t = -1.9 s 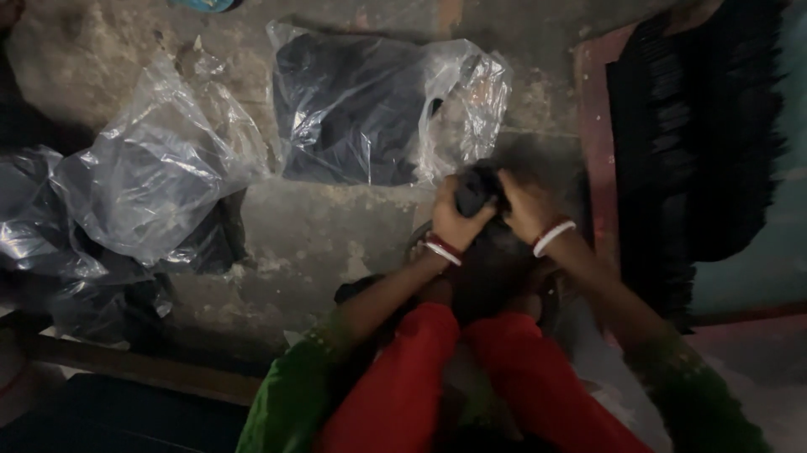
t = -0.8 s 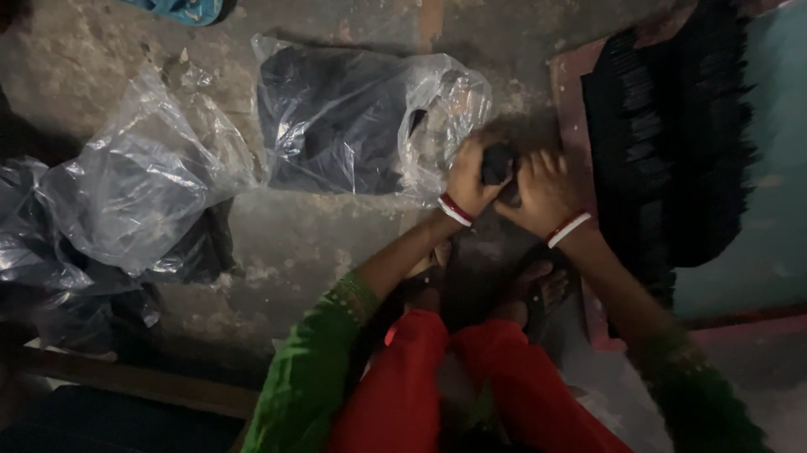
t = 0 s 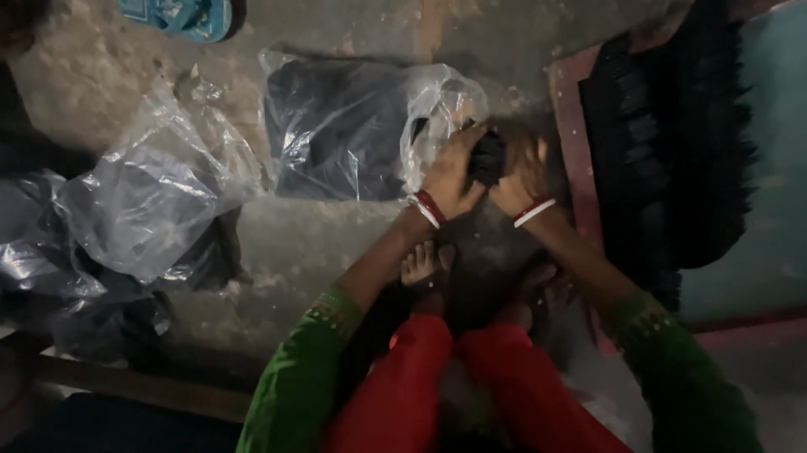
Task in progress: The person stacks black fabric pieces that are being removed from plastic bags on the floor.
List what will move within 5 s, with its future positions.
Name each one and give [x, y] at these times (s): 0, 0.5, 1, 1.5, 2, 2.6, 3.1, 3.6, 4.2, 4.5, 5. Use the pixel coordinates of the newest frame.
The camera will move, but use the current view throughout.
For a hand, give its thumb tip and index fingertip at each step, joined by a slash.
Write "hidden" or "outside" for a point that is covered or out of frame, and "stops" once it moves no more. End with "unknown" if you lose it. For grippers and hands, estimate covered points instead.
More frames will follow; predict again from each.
clear plastic bag: [369, 130] [369, 130] [369, 130] [369, 130] [369, 130] [369, 130] [387, 139] [391, 138] [408, 143] [416, 146] [421, 139]
stack of black fabric pieces: [488, 157] [551, 252] [750, 296] [746, 281] [763, 295] [753, 295] [753, 295] hidden hidden hidden hidden
left hand: [485, 180]/[482, 128] [538, 271]/[561, 214] [552, 272]/[561, 227] [553, 268]/[566, 241] [523, 252]/[536, 221] [495, 192]/[470, 161] [406, 173]/[415, 164] [409, 190]/[412, 138] [305, 144]/[315, 146] [314, 145]/[327, 145] [320, 141]/[335, 141]
right hand: [488, 168]/[498, 131] [543, 261]/[547, 242] [792, 382]/outside [757, 297]/[773, 261] [764, 329]/[803, 260] [734, 322]/outside [627, 260]/[633, 222] [430, 142]/[439, 144] [416, 134]/[446, 110] [408, 134]/[452, 101] [409, 139]/[433, 105]

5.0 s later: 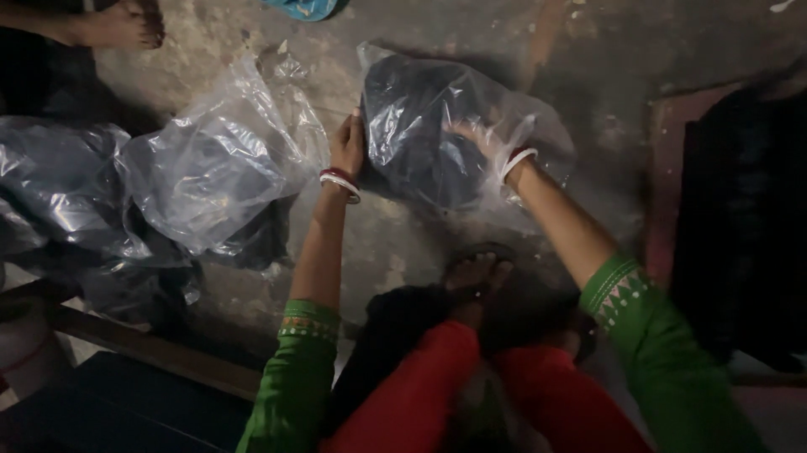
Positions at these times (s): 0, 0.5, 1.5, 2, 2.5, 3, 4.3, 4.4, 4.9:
clear plastic bag: [456, 132] [461, 128] [445, 145] stops
stack of black fabric pieces: hidden hidden [586, 168] [602, 157] [602, 158] [578, 160] [577, 162] [578, 162] [569, 161]
left hand: [356, 113]/[370, 117] [356, 112]/[371, 125] [484, 204]/[488, 180] [518, 206]/[536, 190] [532, 244]/[538, 220] [572, 216]/[557, 174] [569, 200]/[555, 170] stops
right hand: [446, 128]/[476, 98] [453, 127]/[451, 120] [579, 180]/[598, 150] [576, 170]/[597, 149] [579, 169]/[602, 148] [563, 174]/[580, 159] [633, 173]/[600, 164] [634, 171]/[597, 157] [630, 164]/[591, 160]

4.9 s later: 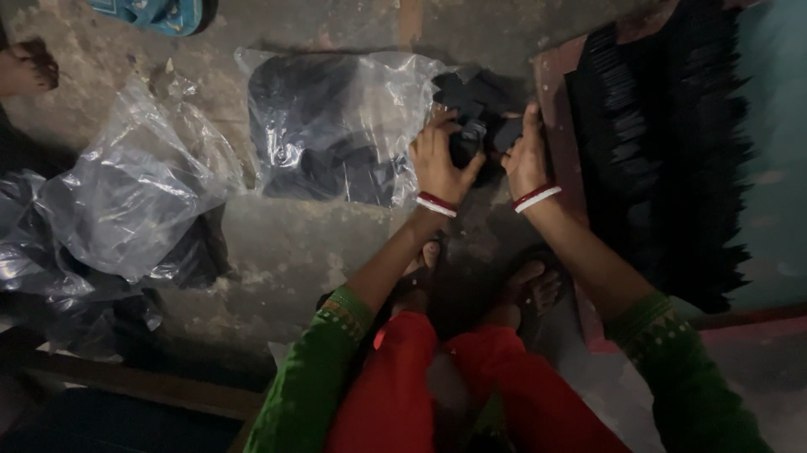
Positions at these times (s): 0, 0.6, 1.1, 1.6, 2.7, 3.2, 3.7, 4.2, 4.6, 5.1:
stack of black fabric pieces: [479, 118] [467, 124] [463, 120] [464, 113] [473, 169] [481, 158] [476, 146] [454, 148] [460, 154] [464, 158]
left hand: [483, 153]/[458, 126] [466, 174]/[441, 154] [441, 155]/[422, 124] [471, 147]/[441, 111] [451, 187]/[457, 182] [457, 171]/[462, 163] [449, 161]/[447, 151] [454, 139]/[453, 125] [480, 152]/[470, 140] [499, 161]/[460, 133]
right hand: [538, 109]/[508, 113] [493, 120]/[500, 119] [498, 131]/[504, 116] [491, 128]/[495, 111] [510, 150]/[492, 143] [500, 165]/[501, 130] [510, 167]/[526, 143] [493, 177]/[501, 152] [496, 206]/[491, 160] [471, 204]/[473, 143]

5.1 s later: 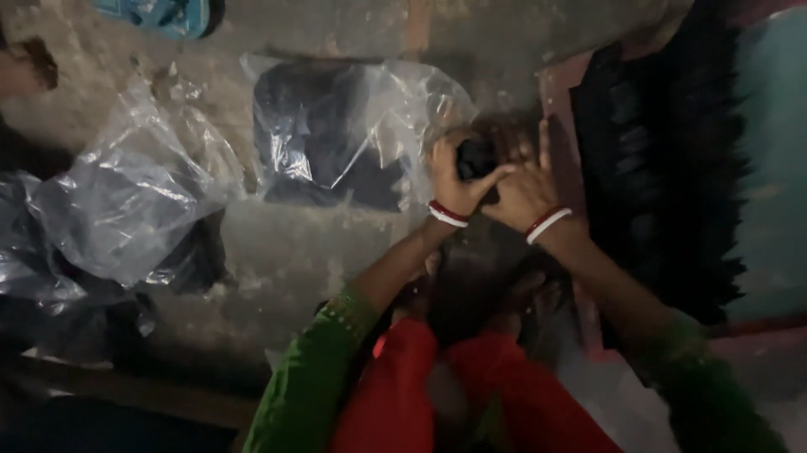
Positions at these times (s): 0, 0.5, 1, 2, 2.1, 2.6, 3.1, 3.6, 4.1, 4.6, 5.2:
stack of black fabric pieces: [477, 160] [480, 146] [475, 146] [478, 145] [480, 145] [471, 156] [468, 165] [481, 183] [471, 170] [470, 165] [586, 213]
left hand: [512, 165]/[475, 134] [508, 177]/[457, 111] [456, 177]/[458, 118] [474, 181]/[456, 133] [477, 180]/[457, 135] [484, 173]/[437, 133] [483, 189]/[434, 127] [505, 209]/[464, 148] [497, 192]/[457, 134] [486, 171]/[468, 127] [628, 260]/[596, 160]
right hand: [480, 206]/[485, 146] [486, 201]/[504, 136] [489, 182]/[505, 134] [484, 175]/[504, 139] [488, 177]/[505, 135] [492, 204]/[484, 126] [484, 183]/[484, 133] [483, 196]/[479, 137] [478, 183]/[471, 136] [468, 171]/[473, 132] [568, 223]/[590, 168]

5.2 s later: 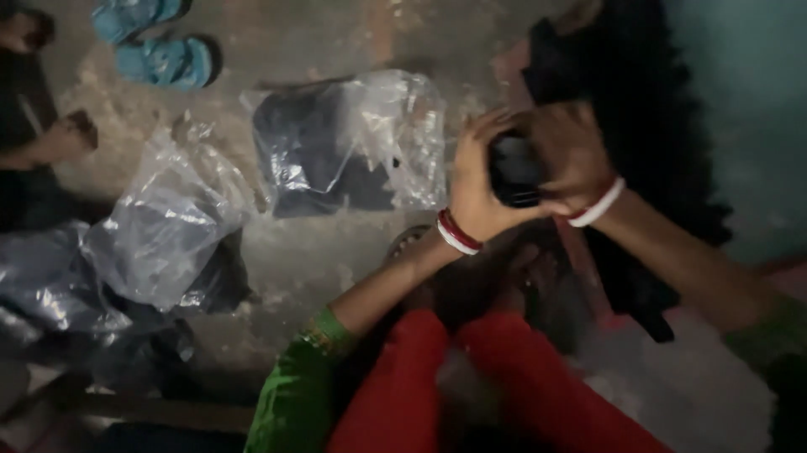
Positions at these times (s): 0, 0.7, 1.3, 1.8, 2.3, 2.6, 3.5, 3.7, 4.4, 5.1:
clear plastic bag: [349, 145] [349, 145] [349, 145] [349, 145] [349, 145] [349, 145] [358, 157] [359, 161] [379, 144] [400, 156]
stack of black fabric pieces: [514, 169] [711, 264] [718, 248] [729, 242] [703, 260] [718, 267] hidden hidden hidden hidden
left hand: [561, 202]/[500, 117] [447, 248]/[424, 210] [463, 249]/[465, 217] [456, 241]/[461, 216] [456, 237]/[458, 208] [450, 231]/[453, 201] [426, 169]/[376, 154] [403, 175]/[386, 163] [284, 186]/[294, 189] [312, 186]/[324, 190]
right hand: [509, 183]/[511, 129] [711, 289]/[731, 243] [710, 271]/[723, 220] [722, 283]/[748, 211] [699, 288]/[720, 230] [721, 274]/[763, 235] [513, 212]/[502, 188] [419, 175]/[411, 167] [353, 200]/[366, 154] [394, 176]/[385, 180]

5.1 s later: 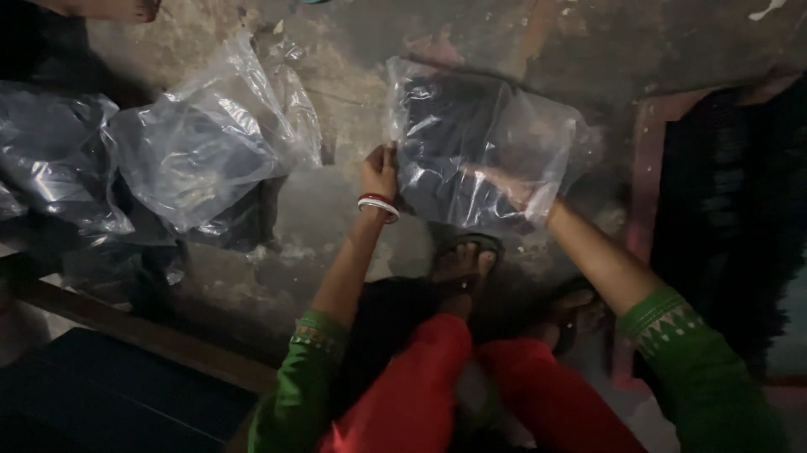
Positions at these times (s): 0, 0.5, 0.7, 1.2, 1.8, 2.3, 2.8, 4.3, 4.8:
clear plastic bag: [485, 148] [495, 147] [498, 152] [500, 147] [467, 124] [400, 101] [383, 93] stops
bunch of black fabric pieces: hidden hidden hidden [512, 181] [518, 169] [546, 160] [554, 159] [564, 164] [561, 155]
left hand: [390, 143]/[397, 152] [400, 138]/[402, 148] [412, 144]/[408, 141] [432, 157]/[435, 150] [375, 105]/[373, 101] [286, 70]/[283, 66] [455, 183]/[469, 165] [573, 119]/[582, 87] [583, 163]/[585, 94]
right hand: [484, 172]/[464, 169] [501, 184]/[470, 180] [525, 196]/[493, 176] [508, 167]/[521, 135] [516, 164]/[533, 149] [529, 157]/[548, 156] [533, 158]/[552, 145] [520, 192]/[599, 160] [535, 187]/[609, 148]

